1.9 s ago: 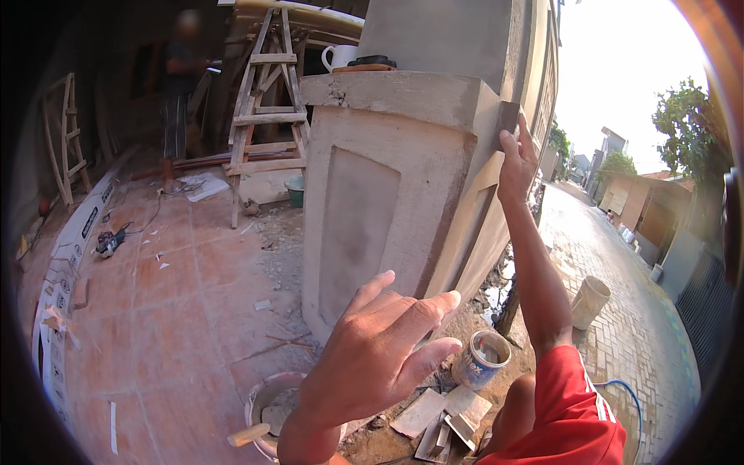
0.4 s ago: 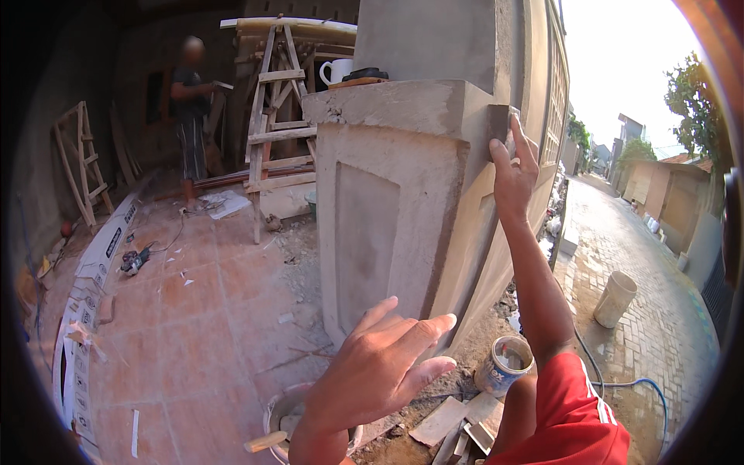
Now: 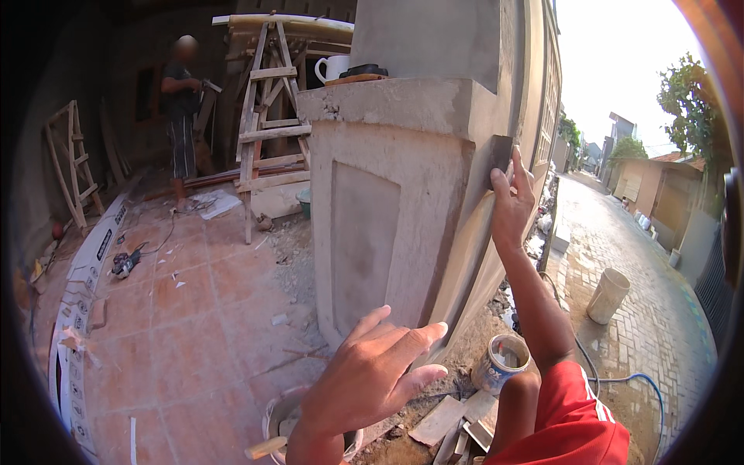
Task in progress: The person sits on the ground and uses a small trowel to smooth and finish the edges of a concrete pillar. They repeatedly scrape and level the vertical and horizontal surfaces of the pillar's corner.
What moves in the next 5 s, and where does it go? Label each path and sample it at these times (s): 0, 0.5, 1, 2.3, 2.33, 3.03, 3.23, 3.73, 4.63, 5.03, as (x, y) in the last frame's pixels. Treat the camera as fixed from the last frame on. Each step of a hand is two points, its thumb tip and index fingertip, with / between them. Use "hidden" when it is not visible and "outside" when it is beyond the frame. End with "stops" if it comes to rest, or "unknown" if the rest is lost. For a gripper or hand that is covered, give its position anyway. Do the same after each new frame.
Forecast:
small dark finishing trowel: (501, 158) (504, 118) (528, 166) (649, 311) (642, 315) (527, 394) (507, 349) (477, 191) (558, 302) (616, 354)
left hand: (442, 374)/(437, 329) (427, 360)/(424, 317) (421, 334)/(419, 313) (325, 258)/(323, 261) (311, 247)/(313, 251) outside/(351, 386) outside/(337, 402) unknown
right hand: (495, 174)/(509, 151) (500, 139)/(517, 114) (525, 178)/(539, 160) (650, 294)/(648, 311) (646, 299)/(643, 314) (543, 374)/(530, 388) (522, 329)/(511, 350) (470, 181)/(486, 203) (562, 286)/(560, 301) (624, 337)/(618, 348)

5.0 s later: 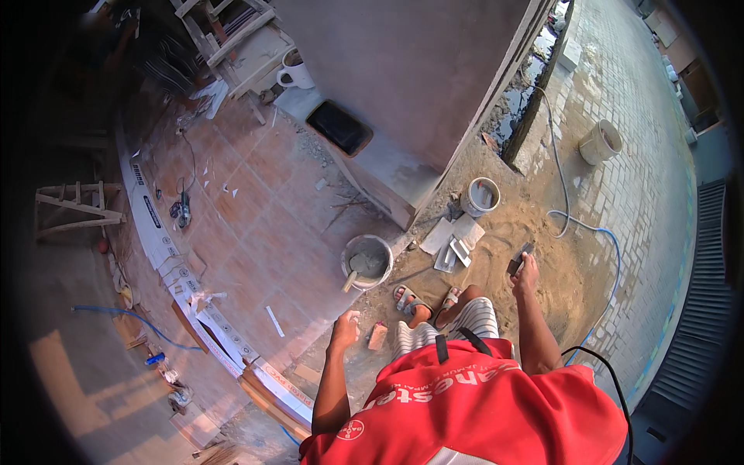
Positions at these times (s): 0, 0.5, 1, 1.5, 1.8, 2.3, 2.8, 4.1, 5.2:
small dark finishing trowel: (520, 258) (509, 267) (526, 294) (461, 372) (446, 364) (432, 356) (441, 346) (449, 225) (416, 201)
left hand: (356, 319)/(360, 316) (360, 353)/(357, 352) (341, 277)/(340, 266) (294, 265)/(296, 257) (291, 266)/(292, 264) (284, 241)/(285, 241) (283, 255)/(283, 254) (364, 209)/(378, 164) (374, 202)/(390, 167)
right hand: (525, 253)/(526, 252) (515, 258)/(513, 260) (532, 286)/(529, 287) (477, 369)/(471, 369) (459, 370)/(453, 369) (445, 360)/(438, 360) (453, 347)/(449, 349) (451, 230)/(452, 224) (417, 201)/(428, 194)

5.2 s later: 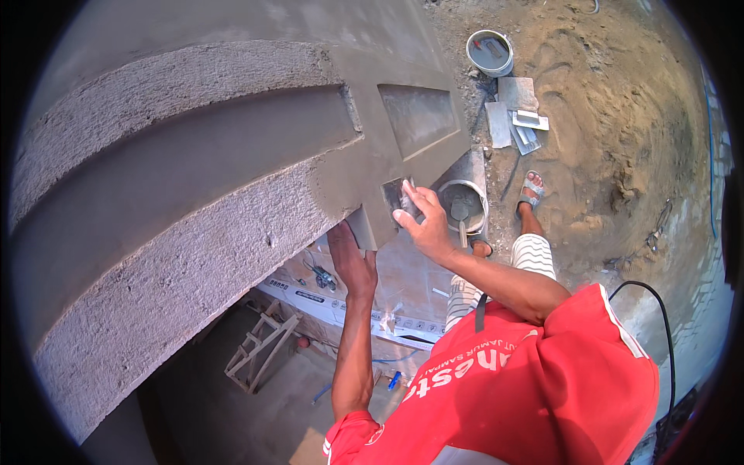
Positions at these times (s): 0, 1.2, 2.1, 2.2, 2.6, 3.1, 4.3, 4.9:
small dark finishing trowel: (400, 200) (394, 156) (385, 159) (401, 165) (400, 201) (397, 175) (391, 166) (360, 71)
right hand: (397, 203)/(407, 174) (385, 172)/(395, 141) (385, 179)/(395, 147) (397, 178)/(406, 151) (397, 208)/(404, 178) (394, 196)/(404, 165) (390, 168)/(398, 143) (362, 85)/(368, 63)

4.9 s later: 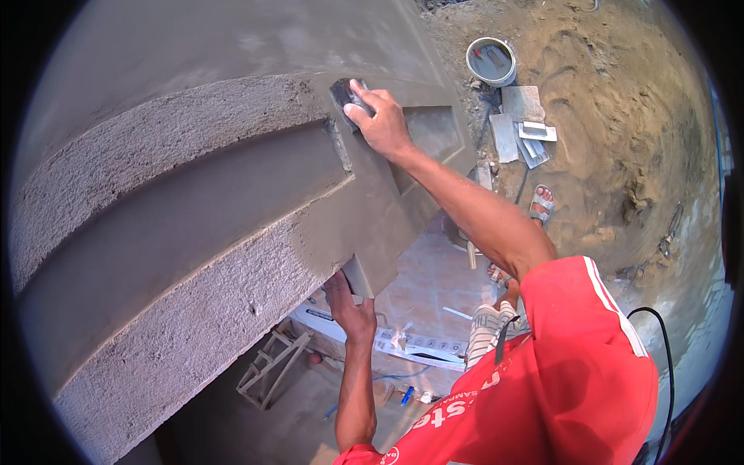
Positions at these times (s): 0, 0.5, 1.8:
small dark finishing trowel: (349, 101) (434, 134) (425, 214)
left hand: (369, 283)/(336, 265) (369, 290)/(331, 275) (365, 298)/(321, 284)
right hand: (351, 117)/(358, 91) (450, 131)/(436, 119) (424, 225)/(430, 203)

